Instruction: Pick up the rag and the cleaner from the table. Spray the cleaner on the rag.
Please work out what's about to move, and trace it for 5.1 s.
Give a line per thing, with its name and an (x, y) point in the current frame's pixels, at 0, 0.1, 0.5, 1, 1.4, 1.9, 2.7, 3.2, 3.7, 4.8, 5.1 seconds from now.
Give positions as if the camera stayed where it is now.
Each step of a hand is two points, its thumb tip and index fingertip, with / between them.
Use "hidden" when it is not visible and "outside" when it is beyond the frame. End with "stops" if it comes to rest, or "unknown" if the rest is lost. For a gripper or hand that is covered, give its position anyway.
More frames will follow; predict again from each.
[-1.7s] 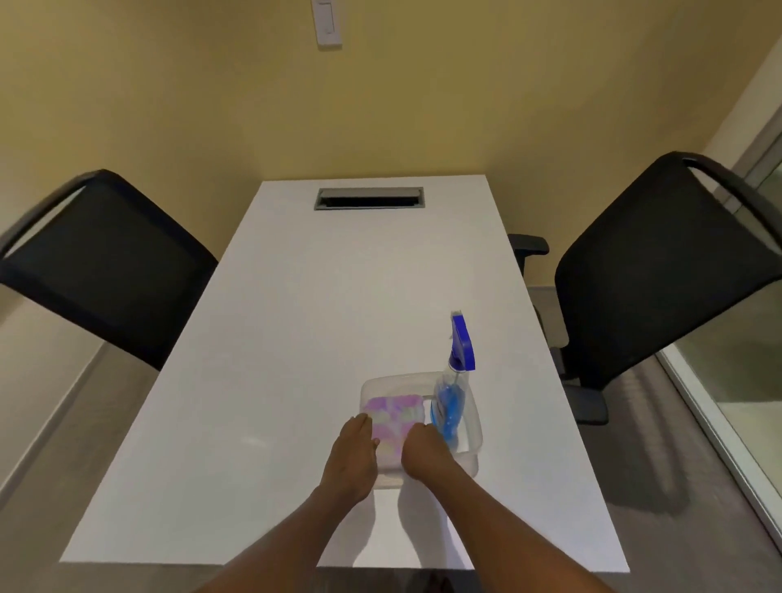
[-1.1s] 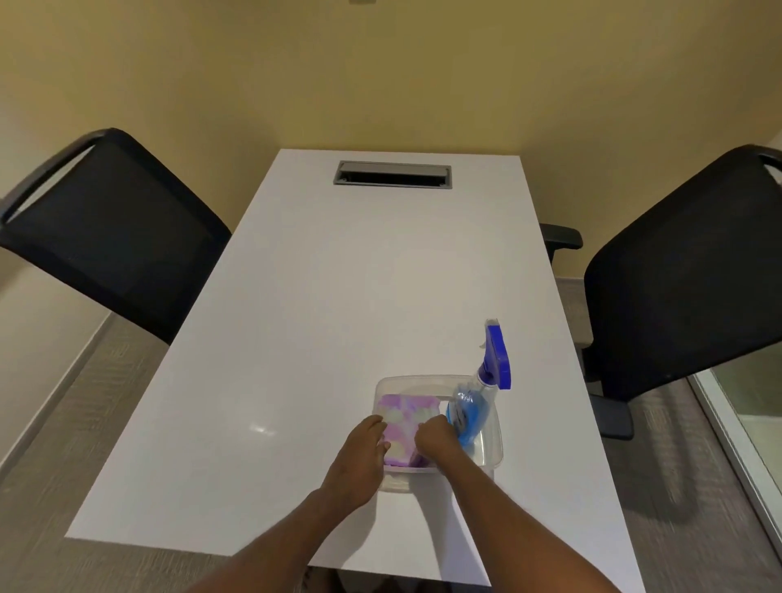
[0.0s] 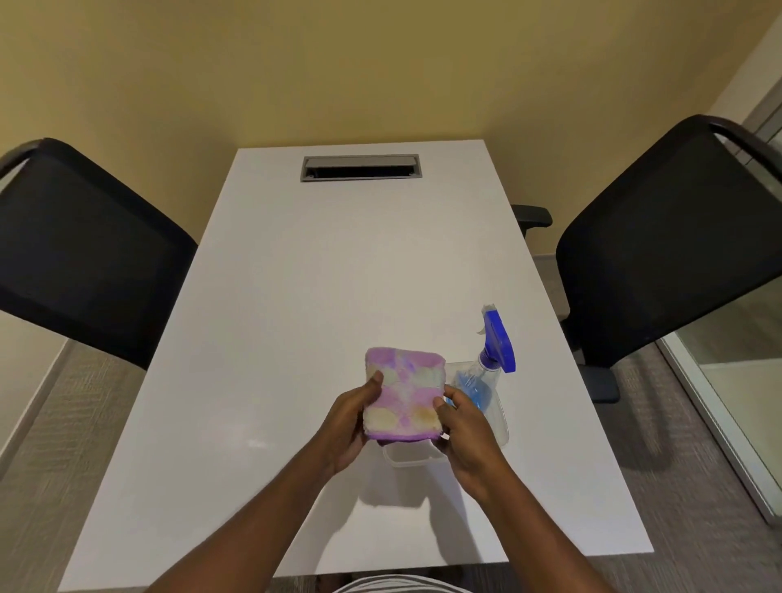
pink and purple tie-dye rag: (404, 395) (405, 395) (399, 390) (397, 380) (375, 356) (379, 344) (376, 358) (376, 365) (378, 367) (390, 368) (393, 379)
blue cleaner spray bottle: (484, 369) (484, 369) (484, 369) (477, 376) (484, 348) (516, 427) (481, 457) (477, 445) (488, 461) (488, 368) (484, 376)
left hand: (385, 372)/(404, 384) (401, 394)/(403, 387) (396, 404)/(394, 385) (391, 398)/(394, 374) (375, 375)/(371, 345) (379, 367)/(381, 333) (379, 378)/(373, 347) (380, 389)/(375, 354) (383, 388)/(376, 354) (391, 384)/(378, 357) (393, 395)/(381, 364)
right hand: (436, 394)/(431, 384) (435, 394)/(430, 383) (481, 392)/(524, 369) (468, 349)/(473, 329) (484, 308)/(482, 297) (438, 374)/(443, 378) (401, 383)/(399, 395) (407, 365)/(407, 376) (411, 383)/(414, 402) (477, 328)/(481, 311) (470, 345)/(480, 329)

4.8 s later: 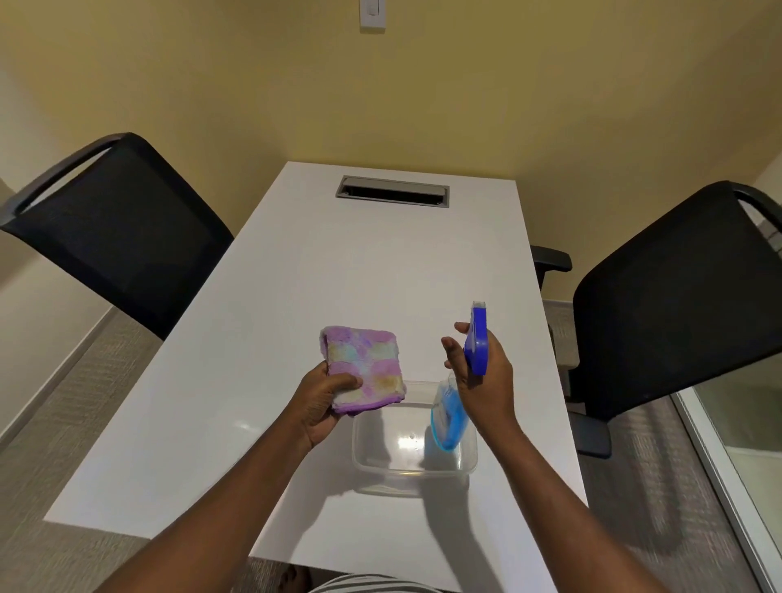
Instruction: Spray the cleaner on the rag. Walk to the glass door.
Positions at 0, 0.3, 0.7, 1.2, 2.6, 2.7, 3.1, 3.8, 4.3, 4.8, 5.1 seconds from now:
pink and purple tie-dye rag: (364, 368) (362, 377) (366, 384) (366, 376) (417, 496) (442, 517) outside outside outside outside outside
blue cleaner spray bottle: (459, 386) (459, 396) (455, 402) (457, 400) (461, 397) (461, 397) (461, 397) (461, 397) hidden hidden hidden
left hand: (365, 384)/(360, 359) (362, 393)/(360, 365) (367, 402)/(365, 372) (364, 393)/(365, 366) (405, 517)/(421, 474) (432, 538)/(446, 491) (609, 584)/(578, 499) outside outside outside outside
right hand: (446, 342)/(458, 330) (445, 361)/(458, 348) (440, 373)/(460, 353) (439, 368)/(462, 352) (458, 490)/(436, 474) (481, 514)/(457, 490) outside/(641, 588) outside outside outside unknown

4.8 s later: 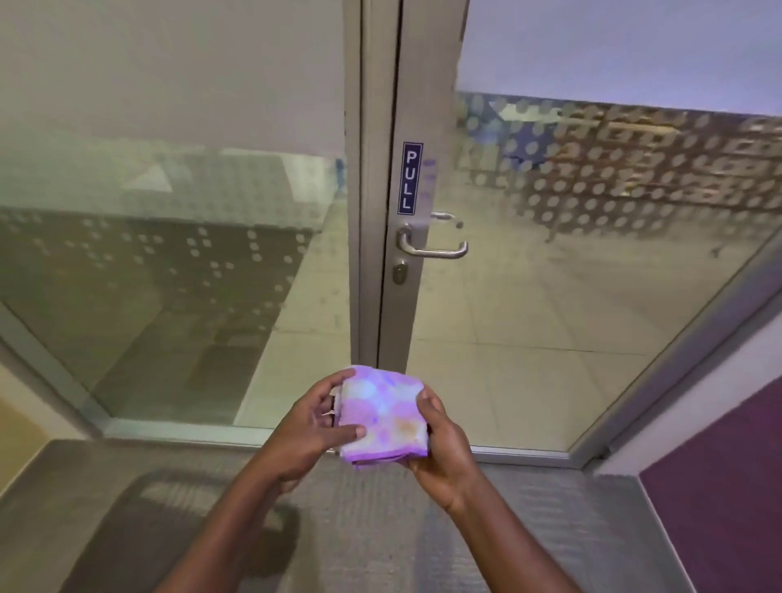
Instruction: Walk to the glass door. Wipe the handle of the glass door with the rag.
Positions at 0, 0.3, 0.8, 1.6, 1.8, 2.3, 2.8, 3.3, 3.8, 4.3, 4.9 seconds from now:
pink and purple tie-dye rag: (382, 415) (423, 357) (445, 316) (462, 265) (480, 239) (458, 151) (430, 144) (419, 205) (428, 174) (432, 169) (451, 218)
left hand: (367, 440)/(358, 376) (407, 374)/(402, 326) (434, 332)/(427, 294) (404, 207)/(379, 169) (397, 171)/(379, 124) (394, 124)/(372, 74) stops
right hand: (413, 394)/(398, 388) (449, 341)/(417, 351) (464, 299)/(431, 303) (474, 252)/(447, 253) (487, 226)/(463, 226) (437, 183)/(461, 140) (422, 168)/(427, 137) (430, 220)/(417, 199) (445, 185)/(424, 164) (444, 181)/(428, 162) (468, 226)/(449, 215)

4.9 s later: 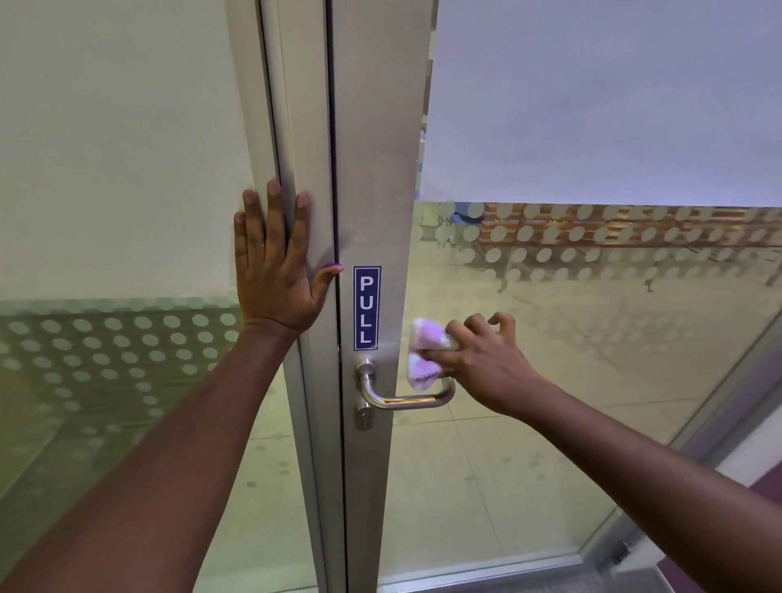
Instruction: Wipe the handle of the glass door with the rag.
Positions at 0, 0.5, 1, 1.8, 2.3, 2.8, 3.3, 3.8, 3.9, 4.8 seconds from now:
pink and purple tie-dye rag: (428, 352) (468, 354) (447, 388) (418, 400) (380, 397) (410, 397) (435, 391) (431, 394) (424, 395) (389, 395)
right hand: (452, 362)/(425, 349) (468, 375)/(461, 353) (444, 395)/(452, 358) (374, 419)/(402, 379) (338, 425)/(348, 389) (415, 441)/(378, 389) (436, 408)/(420, 381) (436, 404)/(414, 385) (428, 402)/(406, 384) (383, 410)/(362, 400)

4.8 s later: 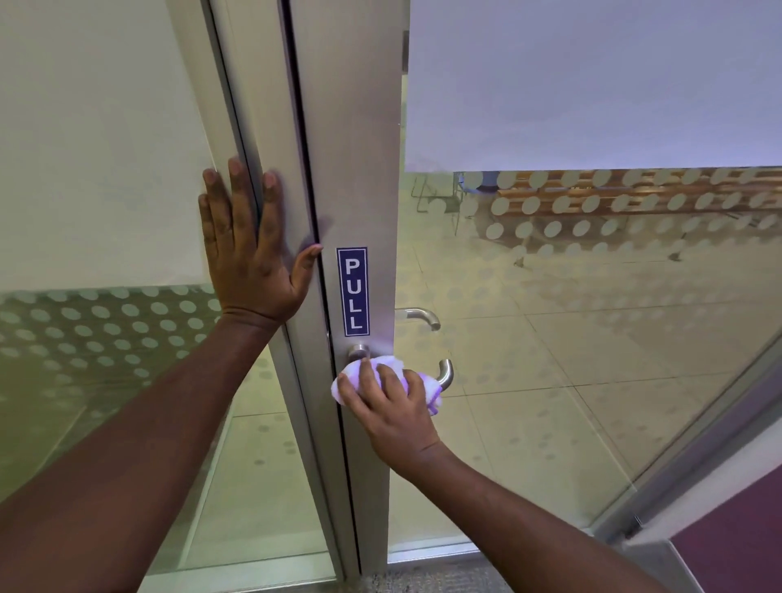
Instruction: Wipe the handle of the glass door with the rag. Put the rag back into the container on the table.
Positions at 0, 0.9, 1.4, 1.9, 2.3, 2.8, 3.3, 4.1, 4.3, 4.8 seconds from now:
pink and purple tie-dye rag: (384, 381) (453, 372) (476, 374) (485, 422) (479, 451) (450, 523) outside hidden hidden hidden
left hand: (313, 232)/(261, 168) (320, 234)/(262, 164) (324, 240)/(262, 174) (377, 291)/(351, 225) (449, 394)/(463, 354) (421, 455)/(427, 438) outside unknown
right hand: (376, 398)/(356, 386) (469, 385)/(429, 389) (497, 400)/(465, 373) (477, 400)/(494, 374) (478, 425)/(473, 408) (509, 447)/(451, 460) outside unknown

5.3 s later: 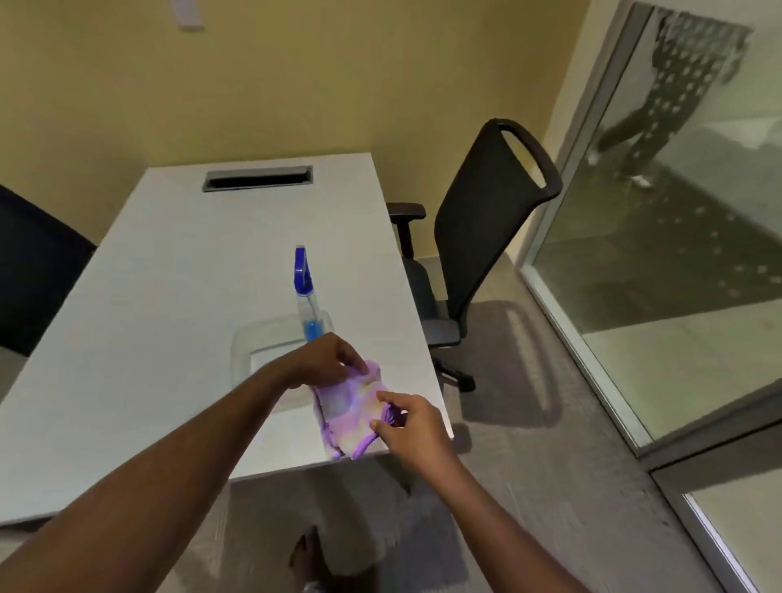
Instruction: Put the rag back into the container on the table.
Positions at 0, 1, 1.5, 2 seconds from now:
pink and purple tie-dye rag: (353, 411) (261, 350) (262, 364) (267, 370)
left hand: (348, 371)/(367, 370) (270, 322)/(270, 324) (266, 343)/(269, 342) (268, 351)/(273, 344)
right hand: (371, 420)/(379, 392) (270, 352)/(272, 356) (273, 362)/(276, 366) (279, 370)/(284, 376)

